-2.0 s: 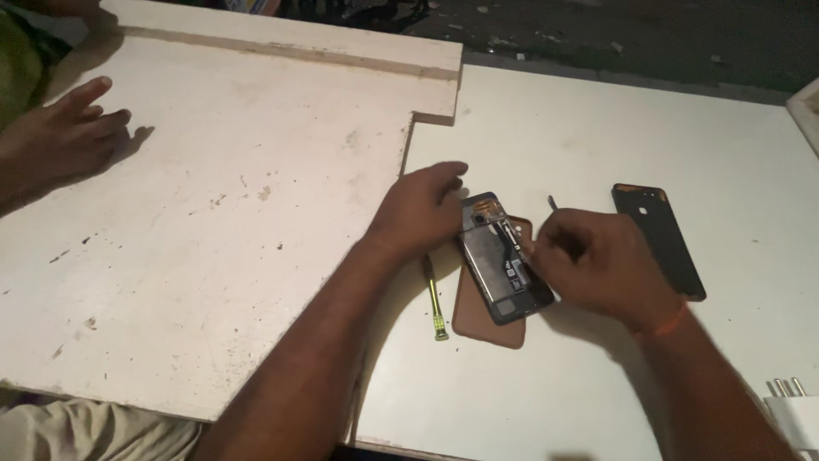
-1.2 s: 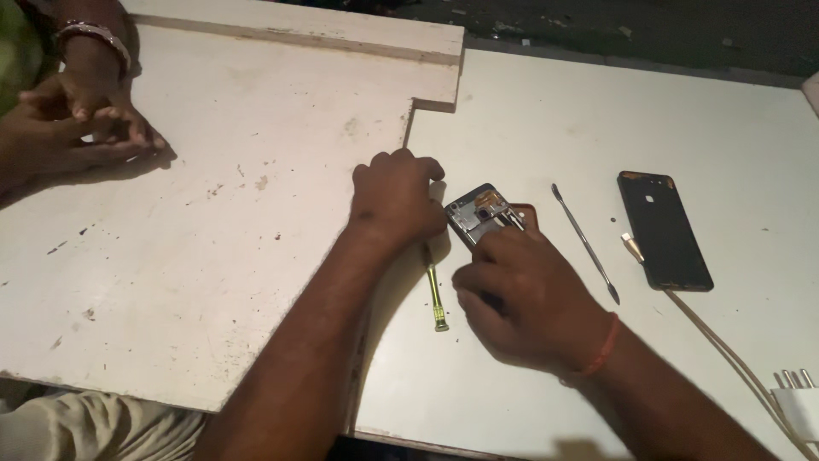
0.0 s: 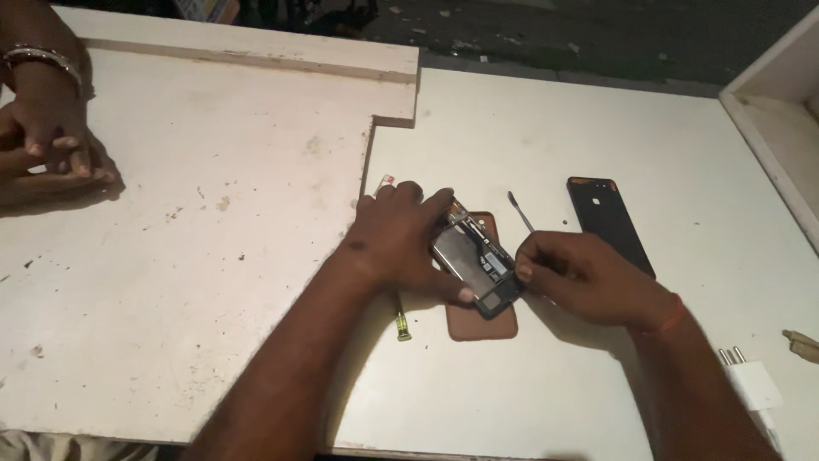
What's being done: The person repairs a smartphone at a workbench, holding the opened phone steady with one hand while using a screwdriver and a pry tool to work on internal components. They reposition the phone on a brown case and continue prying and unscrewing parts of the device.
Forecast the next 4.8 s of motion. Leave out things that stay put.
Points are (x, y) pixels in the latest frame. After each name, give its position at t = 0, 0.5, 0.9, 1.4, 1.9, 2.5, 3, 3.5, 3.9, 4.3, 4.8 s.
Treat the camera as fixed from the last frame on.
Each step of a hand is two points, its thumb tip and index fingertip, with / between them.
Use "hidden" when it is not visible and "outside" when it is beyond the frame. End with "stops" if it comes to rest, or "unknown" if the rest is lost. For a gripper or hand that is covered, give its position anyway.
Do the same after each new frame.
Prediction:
opened smartphone: (473, 259) (445, 256) (441, 262) (452, 264) (442, 264) (444, 264) (447, 262) (450, 261) stops
left hand: (461, 302)/(447, 215) (438, 294)/(427, 189) (438, 302)/(432, 204) (446, 306)/(441, 201) (438, 310)/(429, 202) (443, 309)/(434, 201) (448, 309)/(437, 202) (445, 307)/(436, 200) (454, 309)/(443, 198) stops
right hand: (518, 271)/(520, 281) (491, 282)/(489, 280) (486, 294)/(485, 295) (502, 290)/(499, 290) (494, 281)/(497, 284) (487, 296)/(482, 291) (495, 296)/(485, 294) (495, 286)/(485, 278) (489, 291)/(485, 286) (493, 292)/(488, 287) (497, 282)/(489, 281)

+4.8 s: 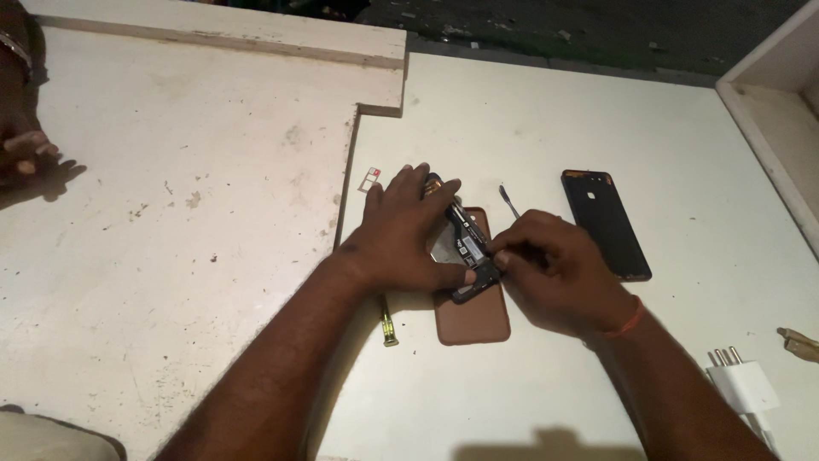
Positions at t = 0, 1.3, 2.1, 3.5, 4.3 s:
left hand: (464, 287)/(451, 183) (466, 234)/(444, 155) (459, 283)/(451, 177) stops
right hand: (501, 260)/(493, 260) (486, 272)/(487, 273) (490, 284)/(489, 282) (489, 291)/(482, 278) (496, 299)/(487, 289)

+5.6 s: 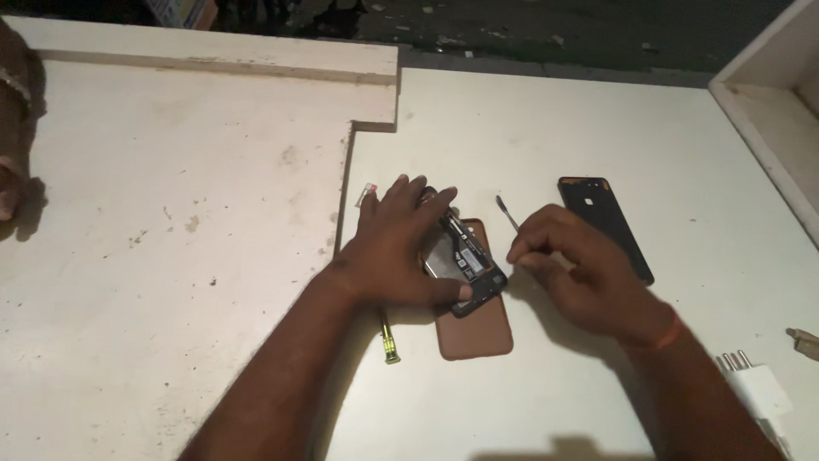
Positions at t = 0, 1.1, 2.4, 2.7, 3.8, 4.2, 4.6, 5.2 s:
right hand: (518, 261)/(512, 261) (466, 313)/(467, 314) (468, 299)/(459, 304) (476, 294)/(459, 299) (487, 314)/(475, 301) (485, 319)/(470, 304) (488, 312)/(477, 297) (465, 301)/(464, 299)

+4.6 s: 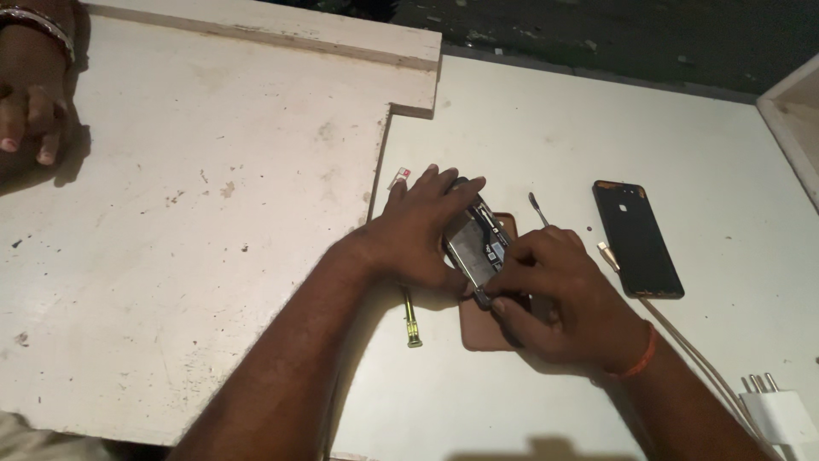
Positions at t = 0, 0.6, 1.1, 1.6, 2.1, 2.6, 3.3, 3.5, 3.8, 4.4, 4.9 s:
left hand: (460, 296)/(476, 180) (461, 293)/(475, 180) (461, 295)/(474, 180) (470, 295)/(478, 182) (472, 293)/(485, 178) (477, 295)/(486, 179) (470, 293)/(483, 179) stops
right hand: (502, 313)/(492, 297) (480, 300)/(480, 297) (498, 286)/(492, 286) (495, 284)/(499, 291) (500, 283)/(504, 292) (501, 296)/(504, 292) (515, 301)/(508, 289) (511, 307)/(504, 293) (507, 309)/(500, 298) stops

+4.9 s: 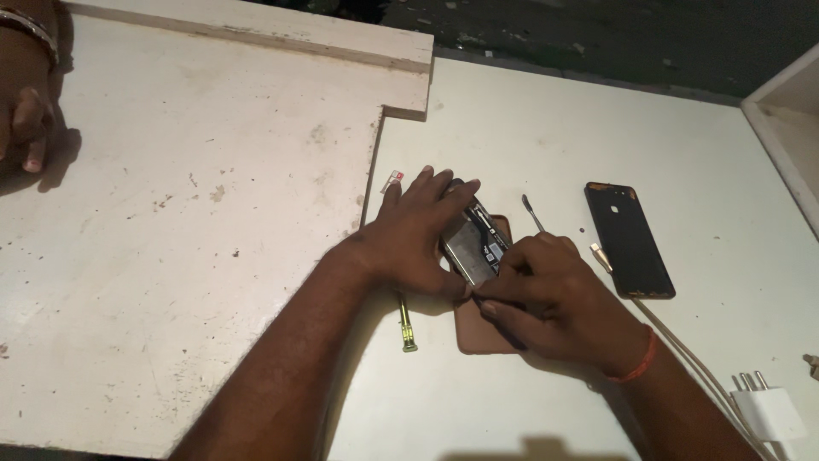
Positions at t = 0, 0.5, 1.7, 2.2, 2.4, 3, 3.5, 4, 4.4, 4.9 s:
green screwdriver: (406, 321) (406, 321) (423, 300) (417, 281) (415, 279) (427, 318) stops
left hand: (456, 297)/(470, 183) (457, 297)/(468, 182) (462, 282)/(472, 175) (469, 218)/(439, 131) (463, 202)/(433, 135) (471, 238)/(455, 169) (476, 282)/(476, 199) (477, 294)/(474, 194) stops
right hand: (489, 316)/(482, 299) (496, 320)/(494, 308) (429, 336)/(421, 328) (418, 324)/(419, 326) (415, 324)/(418, 326) (569, 236)/(567, 236) (532, 263)/(541, 265) (527, 270)/(534, 269) (522, 276)/(529, 276) (528, 273)/(524, 275)

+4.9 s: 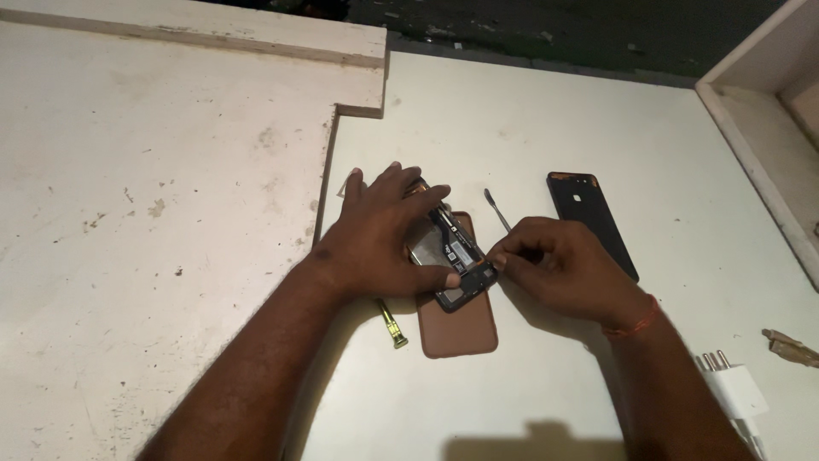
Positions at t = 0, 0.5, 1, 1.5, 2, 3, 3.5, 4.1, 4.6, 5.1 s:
left hand: (447, 291)/(439, 188) (447, 291)/(439, 190) (441, 292)/(435, 192) (434, 282)/(426, 193) (438, 281)/(431, 189) (428, 287)/(428, 188) (429, 287)/(427, 188) (428, 288)/(422, 191) (432, 288)/(427, 189) (439, 282)/(418, 192)
right hand: (497, 263)/(494, 266) (495, 262)/(495, 264) (489, 263)/(490, 270) (478, 256)/(479, 268) (483, 253)/(482, 264) (499, 262)/(495, 260) (497, 266)/(498, 269) (504, 258)/(503, 259) (491, 251)/(496, 259) (485, 247)/(486, 254)

